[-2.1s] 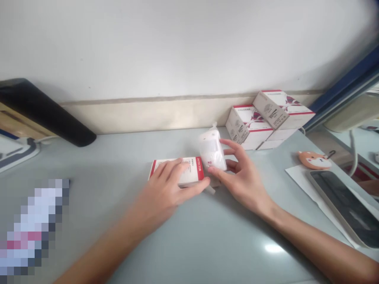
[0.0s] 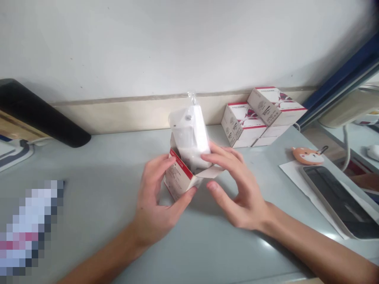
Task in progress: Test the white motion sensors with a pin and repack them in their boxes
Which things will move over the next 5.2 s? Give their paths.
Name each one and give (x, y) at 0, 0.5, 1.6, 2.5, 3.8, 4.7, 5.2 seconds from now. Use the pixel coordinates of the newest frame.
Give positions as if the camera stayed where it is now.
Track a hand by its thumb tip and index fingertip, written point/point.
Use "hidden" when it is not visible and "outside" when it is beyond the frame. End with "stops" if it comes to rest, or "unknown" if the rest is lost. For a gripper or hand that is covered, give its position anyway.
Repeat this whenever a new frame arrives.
white motion sensor in clear wrap: (191, 138) (192, 144) (187, 177) hidden hidden hidden hidden
red and white detector box: (182, 177) (181, 175) (184, 180) (192, 173) (200, 154) (173, 155) (156, 142)
left hand: (189, 187)/(174, 161) (185, 187)/(178, 162) (189, 193)/(185, 186) unknown
right hand: (210, 184)/(203, 158) (211, 178)/(204, 166) (212, 191)/(216, 176) (212, 206)/(202, 181) (204, 170)/(216, 143) (211, 175)/(204, 158) (234, 139)/(238, 116)

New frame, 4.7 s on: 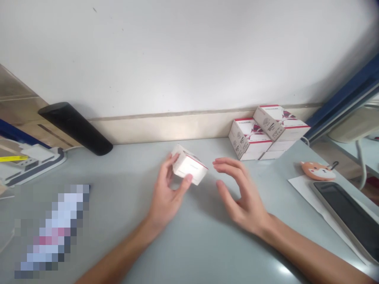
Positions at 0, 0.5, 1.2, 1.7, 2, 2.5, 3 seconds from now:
red and white detector box: (189, 166) (174, 154) (186, 150) (186, 142) stops
red and white detector box: (249, 136) (249, 136) (247, 127) (222, 146) (201, 176) (206, 186) (213, 196)
left hand: (188, 174)/(178, 158) (170, 160)/(167, 161) (179, 171)/(173, 158) (187, 182)/(191, 174) (181, 178)/(184, 165) (204, 208)/(195, 172) (213, 223)/(202, 179)
right hand: (221, 185)/(215, 169) (242, 152)/(245, 131) (243, 150)/(244, 131) (240, 154)/(238, 145) (225, 178)/(219, 176) (222, 201)/(216, 176) (229, 215)/(225, 187)

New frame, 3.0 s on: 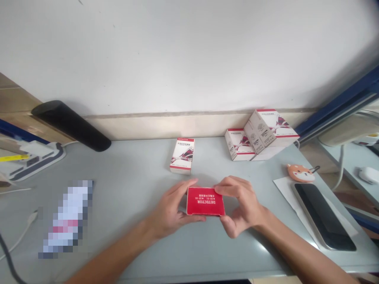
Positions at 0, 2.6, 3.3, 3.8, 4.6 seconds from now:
red and white detector box: (205, 202) (196, 188) (193, 190) (196, 193) (195, 188)
small clear accessory packet: hidden (228, 168) (242, 148) (208, 192) (209, 188)
left hand: (204, 220)/(197, 181) (183, 193)/(187, 205) (181, 197)/(190, 213) (190, 200)/(198, 212) (188, 198)/(199, 208)
right hand: (217, 217)/(216, 195) (236, 175)/(238, 171) (243, 153)/(242, 147) (216, 207)/(207, 202) (218, 201)/(209, 202)

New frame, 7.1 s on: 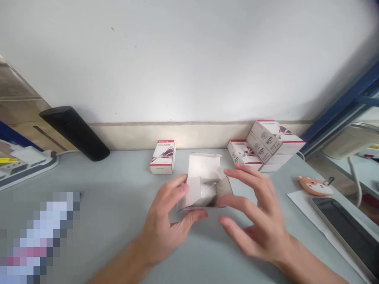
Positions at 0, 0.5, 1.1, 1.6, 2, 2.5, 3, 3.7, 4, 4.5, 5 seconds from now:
red and white detector box: (204, 192) (189, 206) (196, 178) stops
white motion sensor with antenna: (207, 192) (231, 177) (254, 162) (250, 170) (203, 200) (202, 209) (203, 212) (210, 219) (215, 223) (208, 224) (199, 216)
clear plastic bag: hidden hidden (250, 160) (247, 169) (210, 191) (219, 135) (210, 154) stops
left hand: (197, 208)/(188, 187) (198, 213)/(212, 223) (187, 182)/(205, 166) (217, 214)/(212, 179) (193, 194)/(210, 195) (196, 203)/(206, 190) (192, 200)/(205, 192) (198, 200)/(218, 204) (202, 203)/(218, 213) (201, 198)/(218, 216) (196, 196)/(210, 214)
right hand: (221, 212)/(218, 204) (213, 193)/(208, 186) (275, 143)/(269, 147) (263, 139)/(258, 147) (222, 183)/(218, 181) (225, 128)/(227, 123) (228, 173)/(222, 172) (251, 161)/(248, 176) (303, 132)/(297, 145) (320, 128)/(314, 144) (336, 130)/(323, 144)

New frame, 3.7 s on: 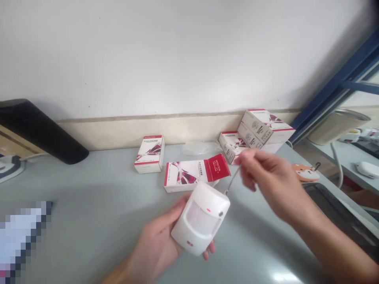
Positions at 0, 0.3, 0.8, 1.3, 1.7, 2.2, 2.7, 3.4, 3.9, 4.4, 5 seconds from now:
white motion sensor with antenna: (201, 219) (206, 221) (199, 224) (189, 216) (193, 216) (195, 218) (194, 222) (182, 207) (161, 181) stops
clear plastic bag: (200, 148) (200, 148) (200, 148) (200, 148) (200, 148) (200, 148) (200, 148) (200, 148) (197, 149) (190, 147) (191, 159)
left hand: (187, 199)/(209, 201) (192, 202)/(210, 210) (190, 196)/(210, 214) (185, 194)/(201, 212) (180, 204)/(198, 197) (180, 206)/(197, 199) (180, 207)/(196, 199) (168, 193)/(191, 191) (150, 175)/(170, 169) (148, 174)/(163, 165) (155, 181)/(161, 162)
right hand: (242, 152)/(240, 169) (296, 117)/(289, 132) (314, 111)/(305, 130) (330, 113)/(315, 130) (306, 125)/(296, 139) (243, 176)/(239, 183) (219, 204)/(222, 216) (236, 166)/(231, 164) (204, 144)/(204, 144) (201, 139)/(196, 145) (204, 155)/(194, 157)

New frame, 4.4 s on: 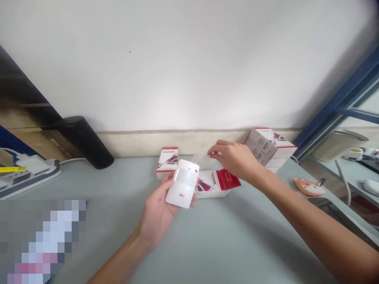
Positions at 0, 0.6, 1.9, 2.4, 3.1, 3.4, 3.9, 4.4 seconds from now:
white motion sensor with antenna: (183, 184) (186, 185) (189, 193) (188, 190) (185, 185) (187, 181) (197, 167) (197, 169)
clear plastic bag: (204, 158) (207, 168) (204, 150) (216, 158) (206, 149) (201, 150) (204, 147) (195, 164)
left hand: (177, 177)/(186, 172) (185, 183)/(185, 169) (192, 190)/(184, 178) (193, 194)/(186, 174) (179, 183)/(182, 173) (180, 176)/(180, 175) (189, 178)/(189, 170) (199, 185)/(198, 176)
right hand: (216, 151)/(211, 157) (220, 165)/(211, 167) (210, 167)/(207, 168) (206, 171)/(204, 174) (199, 188)/(194, 181) (199, 174)/(197, 176) (202, 175)/(207, 174) (200, 186)/(206, 181)

